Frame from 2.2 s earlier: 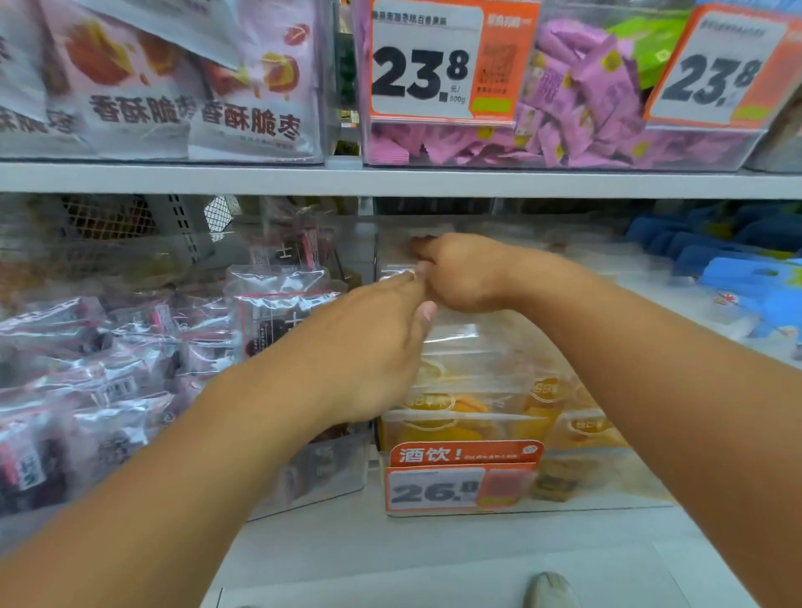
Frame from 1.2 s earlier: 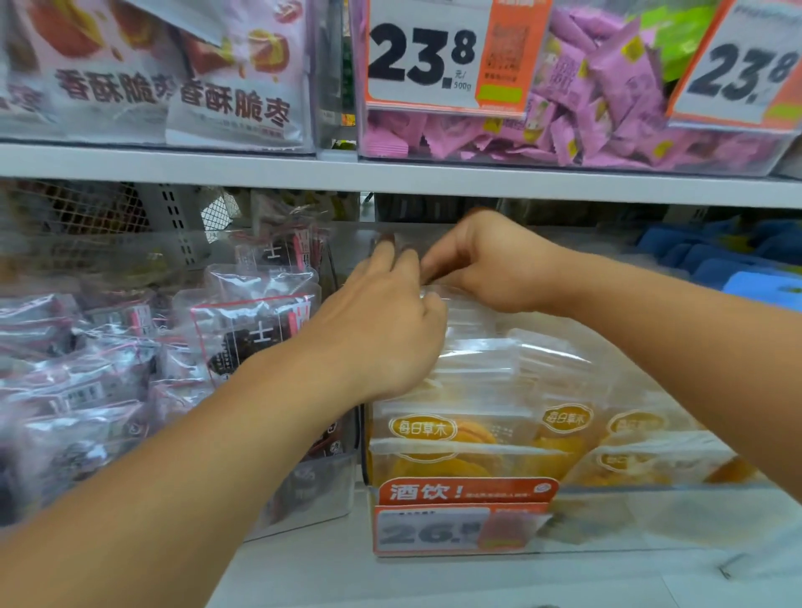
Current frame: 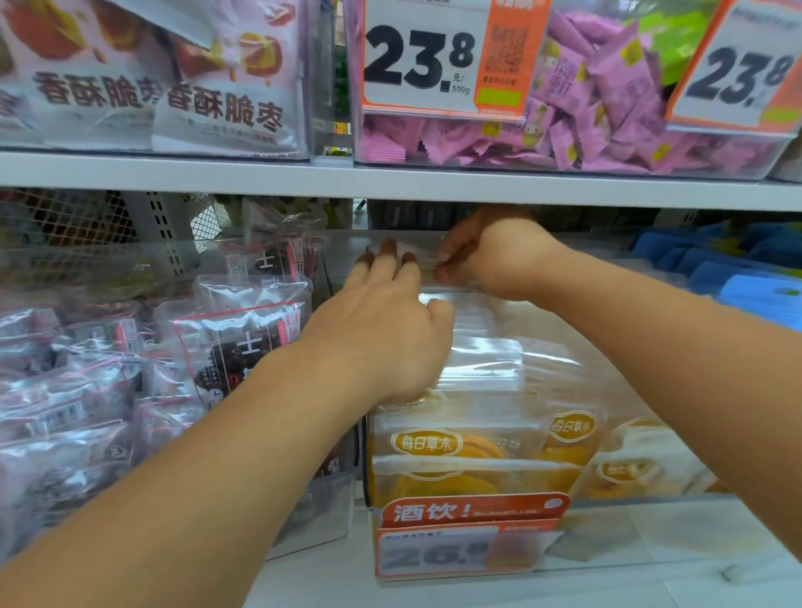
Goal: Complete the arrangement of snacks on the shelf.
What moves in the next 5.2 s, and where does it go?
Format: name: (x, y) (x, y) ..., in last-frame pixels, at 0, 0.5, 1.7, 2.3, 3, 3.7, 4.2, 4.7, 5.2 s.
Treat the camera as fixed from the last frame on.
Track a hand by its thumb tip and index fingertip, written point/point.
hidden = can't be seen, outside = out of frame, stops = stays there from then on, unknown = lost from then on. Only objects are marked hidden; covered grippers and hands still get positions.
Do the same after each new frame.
clear dried mango pouch: hidden hidden (763, 472) (763, 472) (763, 472) (765, 472) (782, 476) (771, 472) (748, 469)
left hand: (437, 289)/(411, 240) (438, 285)/(419, 244) (680, 399)/(660, 353) (606, 411)/(585, 405) (784, 374)/(744, 351) (791, 374)/(766, 375) (759, 348)/(736, 374) (774, 369)/(751, 385) (768, 374)/(764, 375)
right hand: (435, 278)/(435, 262) (476, 263)/(462, 239) (659, 329)/(670, 327) (791, 391)/(798, 368) (794, 396)/outside (764, 372)/(761, 362) outside (799, 392)/outside outside

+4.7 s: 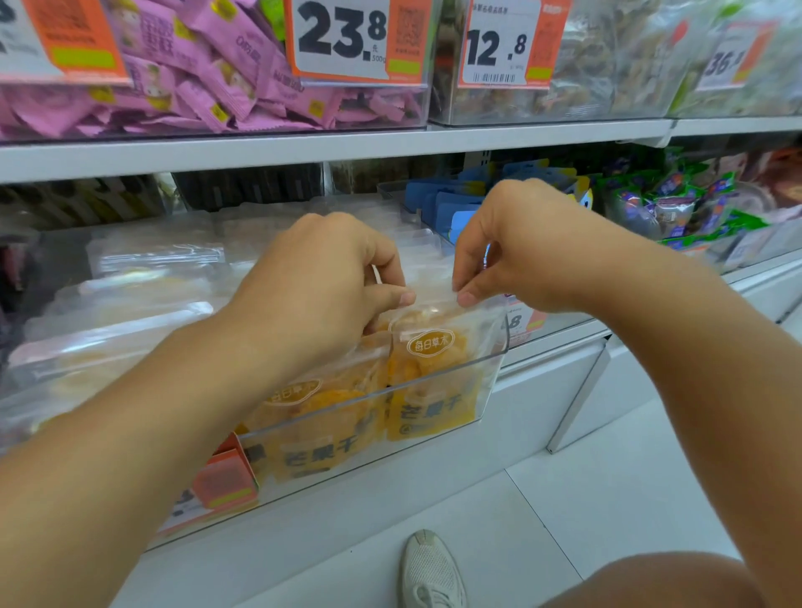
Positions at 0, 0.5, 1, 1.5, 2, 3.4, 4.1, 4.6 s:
clear dried mango pouch: hidden hidden hidden hidden hidden (379, 316) (379, 310) (393, 276)
left hand: (421, 288)/(401, 305) (419, 293)/(415, 295) (363, 277)/(370, 271) (360, 297)/(379, 280) (388, 291)/(381, 280) (328, 270)/(303, 298) (284, 283)/(263, 311) (329, 274)/(285, 275)
right hand: (453, 302)/(455, 289) (452, 331)/(473, 312) (440, 284)/(445, 274) (447, 293)/(443, 299) (404, 281)/(406, 274) (342, 285)/(356, 280) (362, 280)/(351, 274) (440, 212)/(386, 226)

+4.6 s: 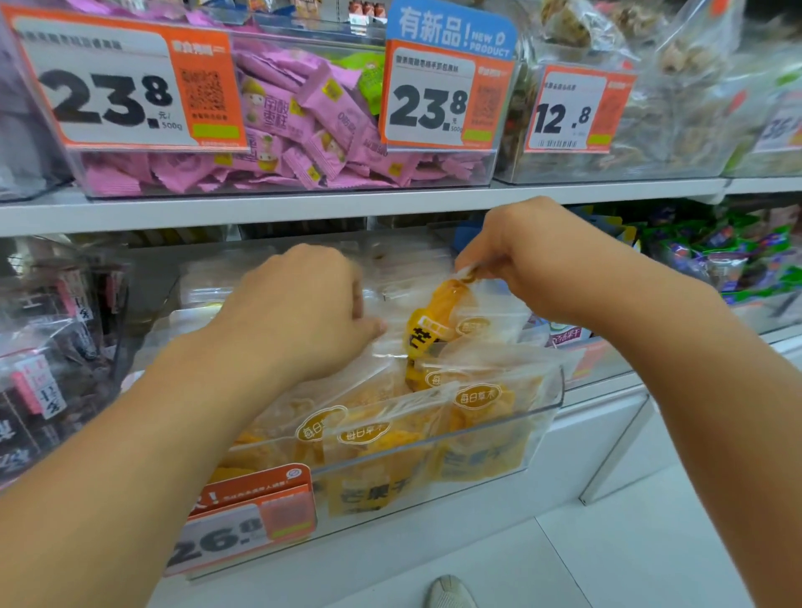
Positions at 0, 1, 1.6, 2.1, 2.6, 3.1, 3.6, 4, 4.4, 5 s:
clear dried mango pouch: (454, 323) (450, 353) (450, 353) (450, 353) (448, 352) (459, 313) (453, 350) (454, 349) (454, 349) (455, 342)
left hand: (395, 319)/(354, 318) (374, 301)/(377, 311) (370, 309)/(369, 319) (379, 315)/(379, 317) (367, 319)/(391, 318) (380, 314)/(367, 342) (378, 321)/(364, 342) (376, 310)/(374, 313) (375, 308)/(370, 330) (375, 306)/(365, 327)
right hand: (501, 265)/(447, 275) (393, 314)/(404, 303) (407, 312)/(412, 307) (403, 322)/(396, 301) (410, 325)/(400, 322) (499, 256)/(451, 259) (439, 320)/(424, 319) (451, 319)/(444, 323) (428, 317)/(419, 295) (463, 293)/(431, 301)

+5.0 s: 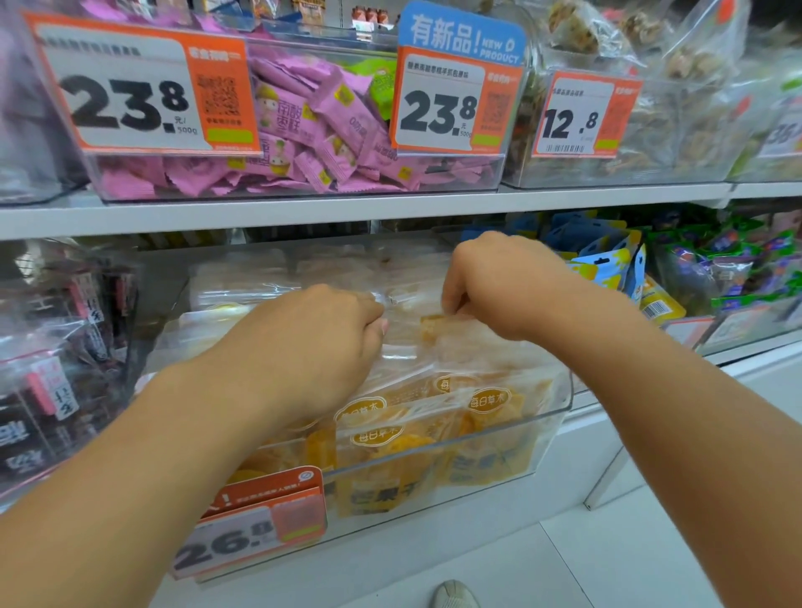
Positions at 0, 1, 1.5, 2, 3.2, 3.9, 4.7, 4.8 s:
clear dried mango pouch: hidden hidden (381, 319) (373, 317) (340, 307) (346, 325) (370, 322) hidden
left hand: (385, 308)/(374, 330) (390, 306)/(378, 315) (357, 305)/(353, 323) (342, 307)/(334, 302) (318, 302)/(316, 295) (318, 292)/(303, 324) (385, 321)/(361, 282) (402, 313)/(368, 270)
right hand: (471, 296)/(439, 303) (481, 315)/(464, 312) (424, 298)/(414, 294) (419, 302)/(407, 298) (364, 287)/(343, 291) (364, 299)/(361, 291) (407, 303)/(418, 274) (411, 279)/(414, 266)

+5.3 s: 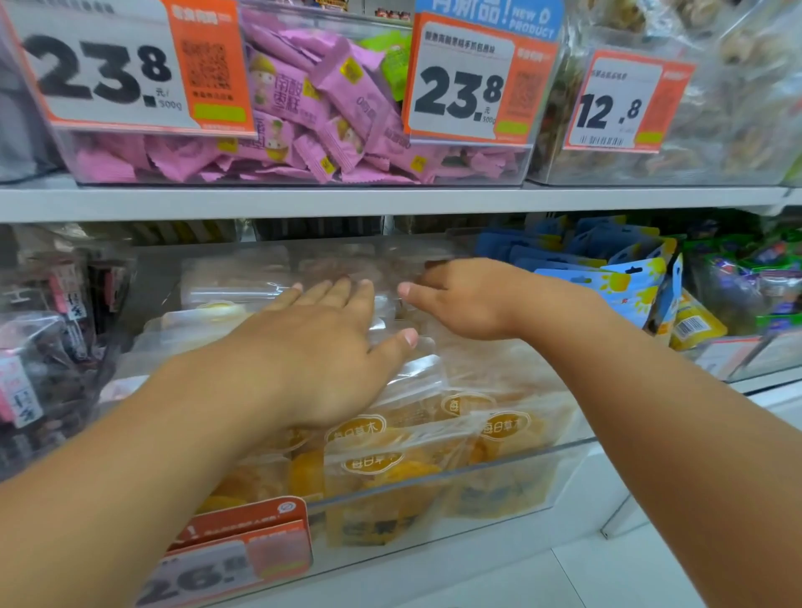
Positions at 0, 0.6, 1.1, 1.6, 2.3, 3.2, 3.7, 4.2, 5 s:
clear plastic bin of dried mango: (353, 414) (353, 414) (353, 414) (353, 414) (353, 414) (353, 414) (380, 380) (386, 331) (403, 331)
left hand: (413, 327)/(375, 272) (414, 324)/(374, 268) (417, 325)/(375, 272) (414, 323)/(378, 272) (390, 412)/(365, 375) outside/(125, 552) (169, 547)/(150, 480) (209, 402)/(197, 366) (84, 490)/(110, 438)
right hand: (396, 282)/(412, 275) (368, 268)/(379, 243) (397, 272)/(392, 266) (396, 272)/(402, 272) (418, 411)/(427, 377) (344, 525)/(356, 476) (344, 484)/(365, 500) (358, 378)/(365, 390) (17, 476)/(63, 494)

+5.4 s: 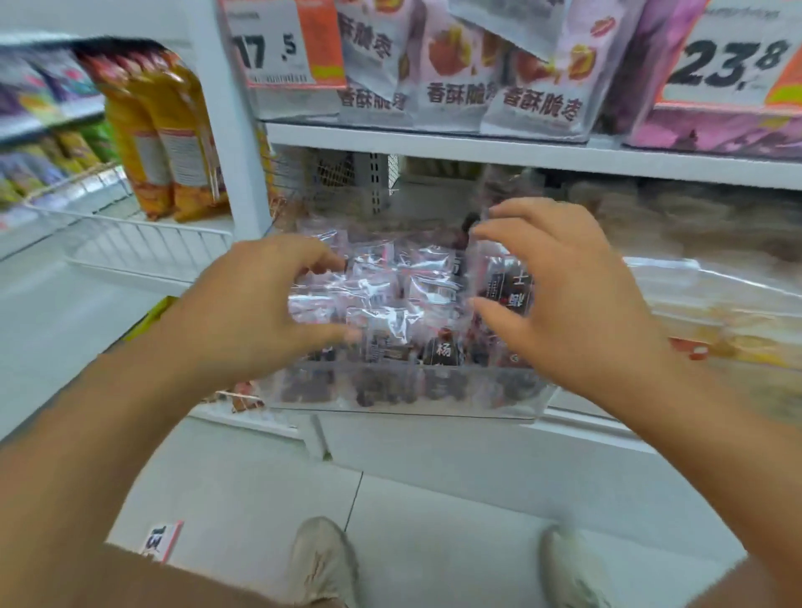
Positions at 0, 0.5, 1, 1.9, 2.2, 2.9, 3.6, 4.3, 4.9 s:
pink-edged dried bayberry packet: (311, 351) (308, 348) (308, 346) (299, 328) (298, 324) (302, 322) (302, 328) stops
left hand: (367, 336)/(348, 268) (288, 341)/(316, 291) (303, 353)/(307, 309) (298, 341)/(294, 232) (301, 342)/(293, 235) (306, 335)/(304, 254) (309, 331)/(300, 266) (324, 258)/(331, 238) (306, 302)/(329, 294)
right hand: (478, 308)/(477, 243) (384, 352)/(381, 314) (373, 379)/(352, 285) (305, 340)/(336, 286) (298, 356)/(312, 267) (347, 231)/(347, 229) (324, 273)/(325, 257) (405, 244)/(428, 223) (415, 252)/(419, 235)

